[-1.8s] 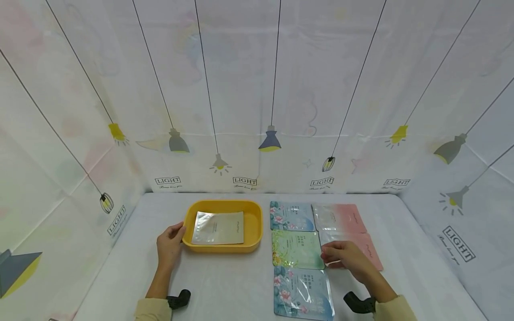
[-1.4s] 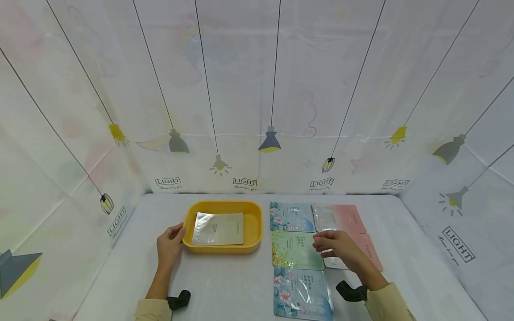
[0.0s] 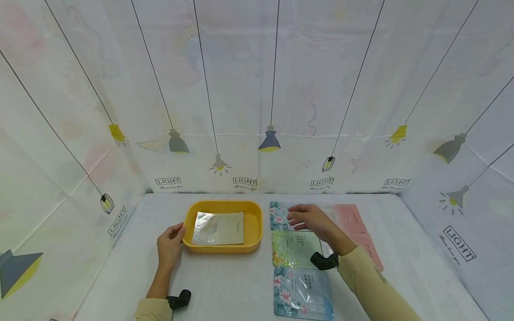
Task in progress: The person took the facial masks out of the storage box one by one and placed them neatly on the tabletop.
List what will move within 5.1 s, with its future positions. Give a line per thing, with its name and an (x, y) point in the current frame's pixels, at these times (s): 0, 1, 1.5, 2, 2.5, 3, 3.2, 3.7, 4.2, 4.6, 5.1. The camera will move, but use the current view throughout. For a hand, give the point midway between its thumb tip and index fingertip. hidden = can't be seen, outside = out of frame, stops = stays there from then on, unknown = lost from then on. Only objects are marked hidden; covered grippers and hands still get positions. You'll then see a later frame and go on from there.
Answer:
right hand: (294, 211) (280, 203) (269, 202) (257, 206) (248, 213) (245, 219) stops

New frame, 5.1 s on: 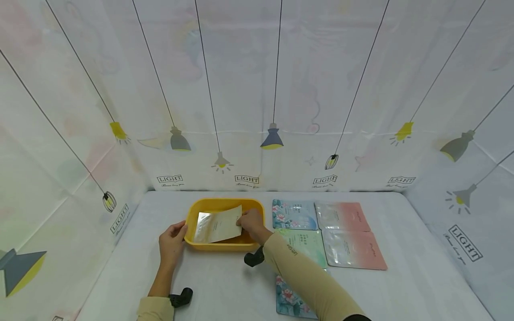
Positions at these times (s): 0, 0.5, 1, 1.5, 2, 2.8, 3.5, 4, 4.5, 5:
pale beige facial mask packet: (218, 226) (219, 223) (222, 222) (227, 219) (232, 215) (245, 213) (265, 216) (286, 221) (310, 240) (336, 261)
right hand: (244, 220) (244, 216) (247, 214) (253, 211) (259, 209) (271, 208) (295, 211) (315, 216) (338, 234) (363, 257)

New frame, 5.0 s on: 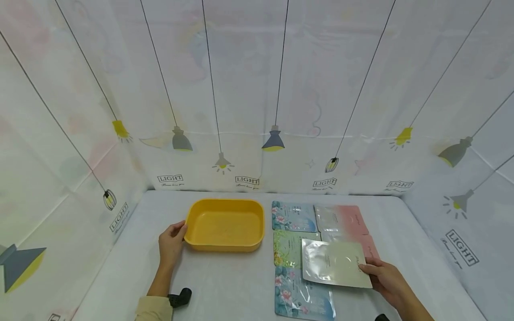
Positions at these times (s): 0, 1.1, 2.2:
pale beige facial mask packet: (335, 263) (360, 296) hidden
right hand: (361, 259) (385, 292) unknown

